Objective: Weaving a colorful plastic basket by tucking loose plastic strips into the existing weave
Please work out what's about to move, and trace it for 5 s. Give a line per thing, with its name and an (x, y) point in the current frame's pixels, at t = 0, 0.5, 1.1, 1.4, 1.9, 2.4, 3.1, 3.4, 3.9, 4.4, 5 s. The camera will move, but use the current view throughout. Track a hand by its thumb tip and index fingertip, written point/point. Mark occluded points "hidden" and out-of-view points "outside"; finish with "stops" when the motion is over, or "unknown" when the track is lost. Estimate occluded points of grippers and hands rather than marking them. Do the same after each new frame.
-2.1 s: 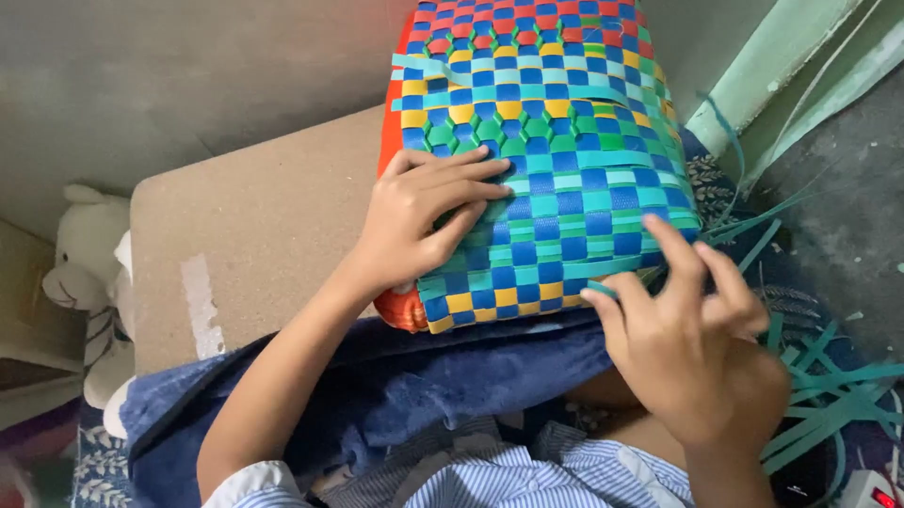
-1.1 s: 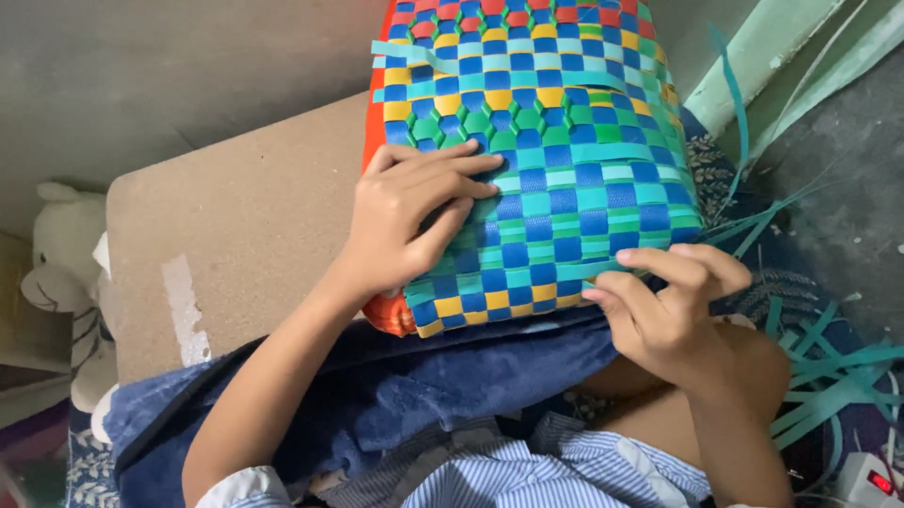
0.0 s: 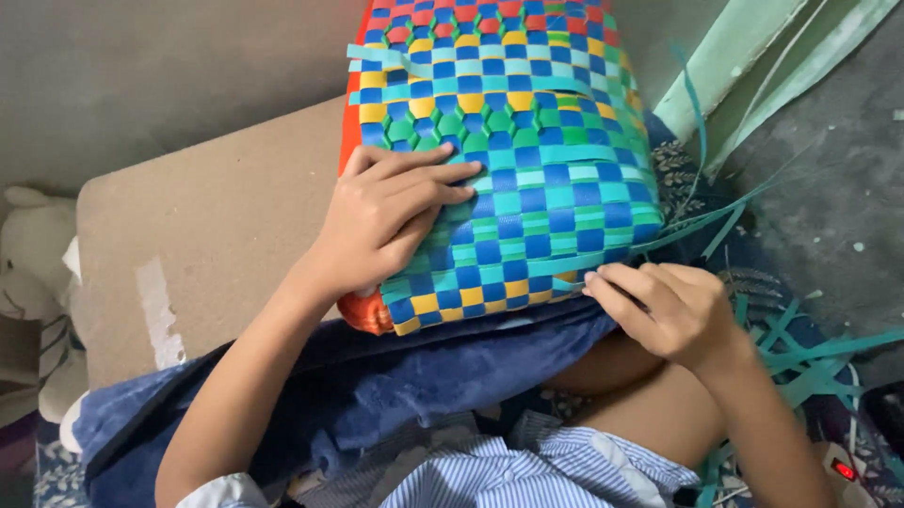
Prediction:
teal plastic strip: (576, 285) (573, 275) (569, 281) (567, 284) (586, 279) (546, 285) (495, 301) (462, 310) (516, 320) (524, 296) (519, 308)
left hand: (439, 212)/(463, 202) (439, 211)/(463, 198) (440, 210)/(466, 207) (436, 209)/(462, 207) (434, 211)/(463, 206) (431, 212)/(460, 207) (425, 208)/(454, 208) (398, 191)/(452, 206) (422, 213)/(453, 208) (422, 215)/(451, 211) (419, 220)/(448, 214)
right hand: (602, 275)/(595, 275) (593, 275)/(578, 267) (581, 281)/(566, 274) (570, 281)/(563, 275) (602, 306)/(598, 274) (550, 320)/(537, 284) (507, 293)/(503, 295) (466, 299)/(470, 296) (520, 312)/(537, 315) (527, 290)/(530, 299) (504, 296)/(536, 279)

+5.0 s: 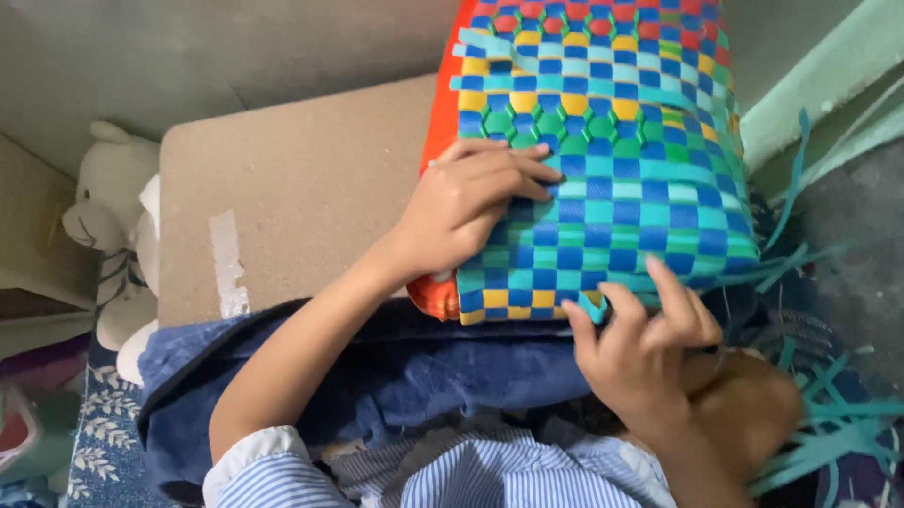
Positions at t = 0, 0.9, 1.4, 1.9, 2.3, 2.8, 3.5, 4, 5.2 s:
teal plastic strip: (596, 309) (656, 312) (652, 315) (578, 296) (559, 294) (534, 293) (548, 317) stops
left hand: (506, 205)/(537, 205) (507, 211)/(536, 209) (509, 215)/(537, 213) (513, 215)/(542, 207) (503, 189)/(549, 205) (511, 179)/(554, 202) (515, 213)/(544, 207) stops
right hand: (571, 296)/(611, 284) (604, 350)/(603, 314) (553, 342)/(542, 298) (552, 334)/(539, 325) (521, 314)/(513, 311) (518, 319)/(522, 293) (548, 315)/(555, 320) (556, 319)/(554, 316) (550, 334)/(551, 321)

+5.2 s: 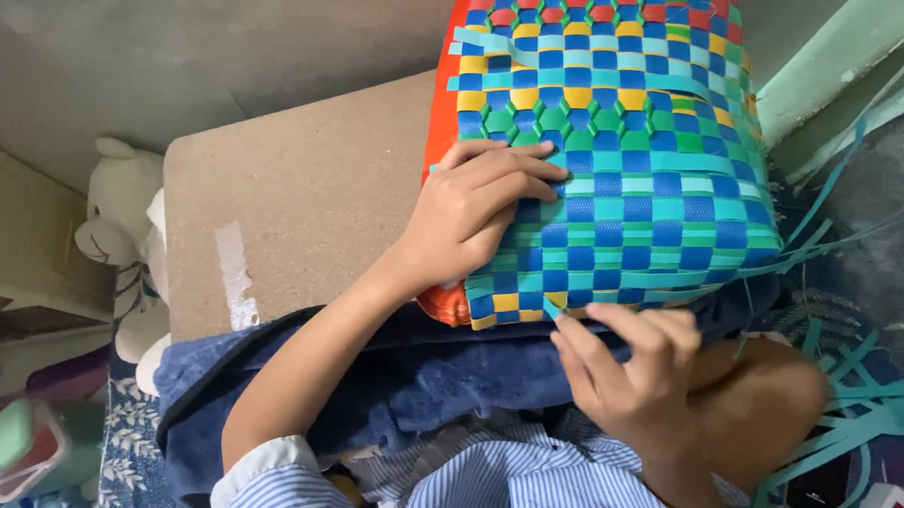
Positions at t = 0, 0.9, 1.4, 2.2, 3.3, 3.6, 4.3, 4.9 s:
teal plastic strip: (559, 312) (612, 295) (648, 290) (659, 298) (686, 289) stops
left hand: (514, 209)/(543, 202) (515, 208)/(546, 202) (513, 205)/(544, 200) (518, 208)/(548, 204) (484, 177)/(507, 204) (504, 198)/(531, 224) (569, 308)/(579, 334) (528, 272)/(561, 282)
right hand: (563, 330)/(563, 317) (539, 367)/(574, 328) (533, 329)/(545, 283) (553, 341)/(559, 302) (669, 379)/(601, 348) (699, 445)/(699, 433) (742, 453)/(725, 448) (730, 453)/(699, 442)

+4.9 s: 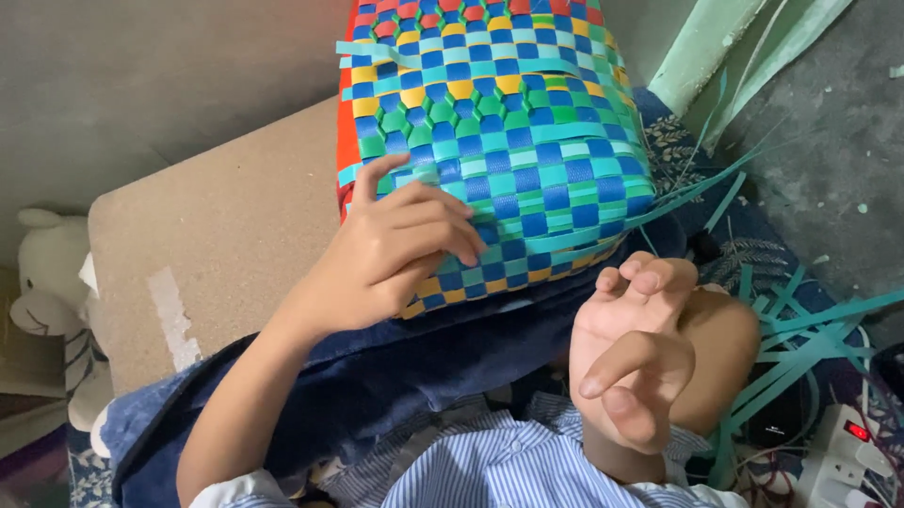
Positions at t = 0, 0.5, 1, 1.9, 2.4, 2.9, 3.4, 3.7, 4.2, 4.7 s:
left hand: (429, 267)/(461, 271) (404, 196)/(432, 201) (390, 182)/(427, 195) (340, 182)/(392, 193) (291, 169)/(337, 190) (309, 176)/(360, 184) (299, 179)/(350, 197) (294, 183)/(333, 206) stops
right hand: (611, 392)/(593, 389) (574, 334)/(570, 337) (494, 279)/(520, 193) (441, 262)/(469, 151) (505, 282)/(483, 167) (512, 261)/(481, 172) (488, 271)/(484, 176) (522, 273)/(483, 186) (492, 271)/(481, 184) (503, 249)/(466, 163)

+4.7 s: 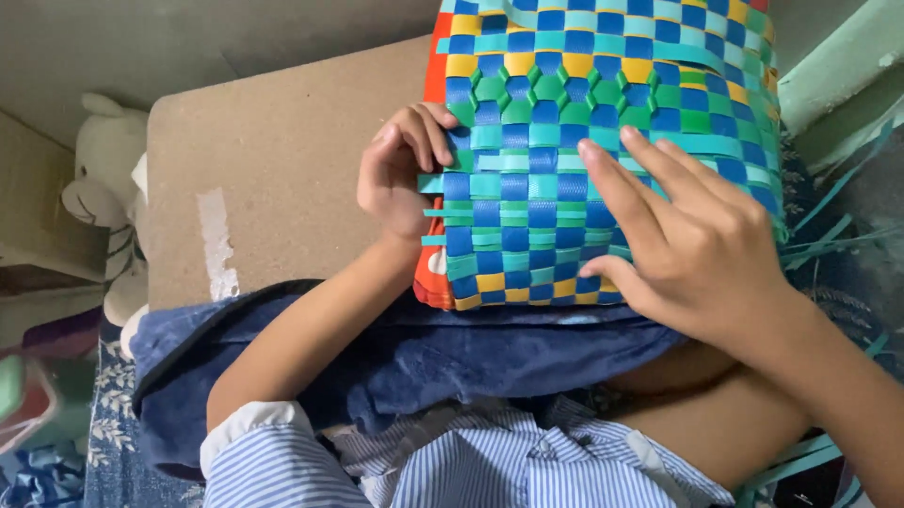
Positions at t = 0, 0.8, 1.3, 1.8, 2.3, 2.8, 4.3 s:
left hand: (389, 130)/(420, 164) (380, 127)/(408, 168) (379, 111)/(404, 150) (197, 72)/(254, 104) (218, 85)/(276, 137) (439, 139)/(432, 218) (510, 358)/(513, 334)
right hand: (597, 253)/(593, 146) (550, 277)/(584, 134) (565, 269)/(585, 157) (885, 354)/(896, 258) (870, 319)/(849, 240) (775, 332)/(793, 264) (424, 458)/(410, 402)

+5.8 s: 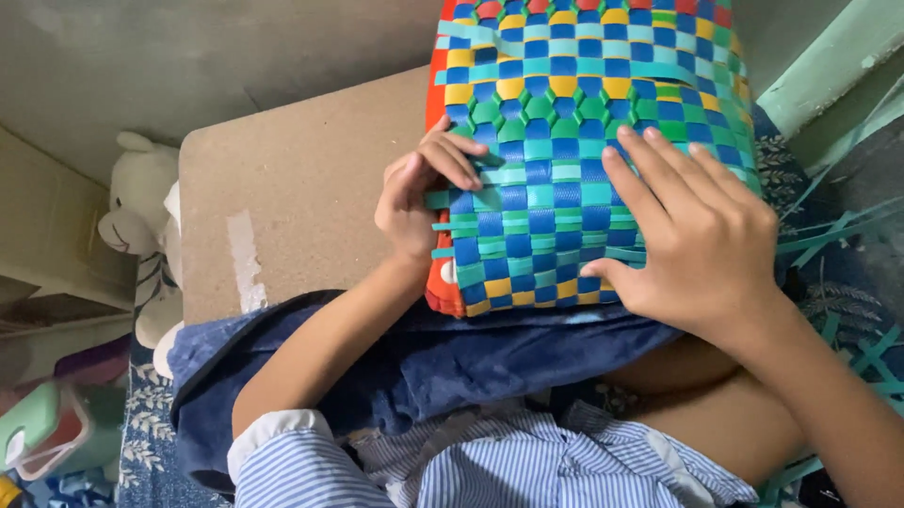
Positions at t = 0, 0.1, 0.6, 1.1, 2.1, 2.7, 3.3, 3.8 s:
teal plastic strip: (568, 274) (569, 275) (556, 279) (552, 291) (544, 295) (545, 287) (542, 269) (653, 276)
left hand: (414, 156)/(466, 185) (415, 158)/(467, 187) (412, 156)/(463, 185) (398, 151)/(444, 190) (389, 145)/(427, 186) (385, 146)/(425, 184) (390, 146)/(427, 186) (370, 125)/(399, 168)
right hand: (601, 255)/(610, 150) (606, 251)/(611, 152) (589, 242)/(617, 154) (608, 270)/(608, 155) (536, 295)/(605, 164) (543, 271)/(594, 156) (532, 248)/(596, 160) (594, 289)/(633, 223)

